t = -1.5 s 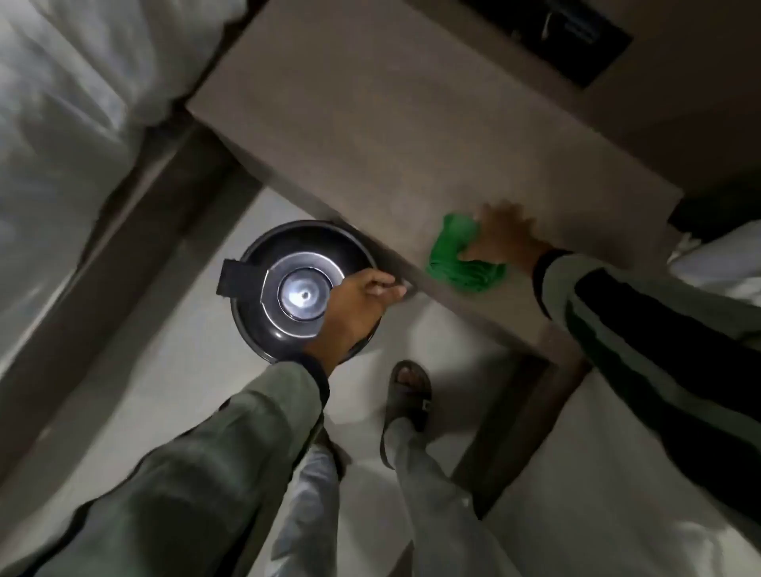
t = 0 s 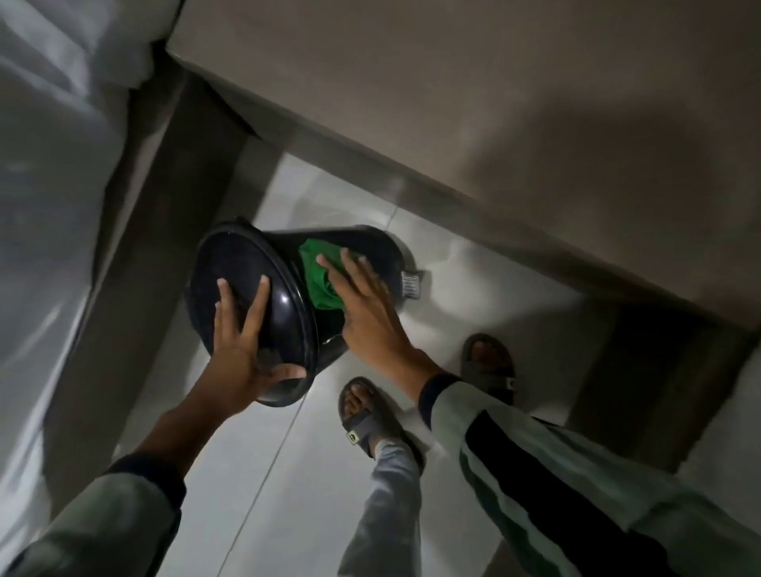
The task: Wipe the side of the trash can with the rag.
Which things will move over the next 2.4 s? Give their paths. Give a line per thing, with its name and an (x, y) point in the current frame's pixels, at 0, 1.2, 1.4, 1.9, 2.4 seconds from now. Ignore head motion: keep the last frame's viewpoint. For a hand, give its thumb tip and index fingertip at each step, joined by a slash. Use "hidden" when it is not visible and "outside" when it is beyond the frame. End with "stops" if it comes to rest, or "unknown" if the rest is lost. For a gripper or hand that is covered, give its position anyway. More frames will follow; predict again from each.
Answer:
green rag: (323, 274) (336, 253) (381, 225) (380, 282) (322, 247)
black pedal trash can with lid: (291, 301) (276, 269) (272, 254) (283, 231) (291, 224)
left hand: (321, 372)/(268, 282) (296, 312)/(220, 238) (282, 257)/(210, 200) (258, 195)/(207, 167) (288, 197)/(225, 160)
right hand: (353, 318)/(328, 255) (352, 289)/(341, 245) (377, 237)/(387, 212) (371, 294)/(390, 278) (309, 285)/(330, 241)

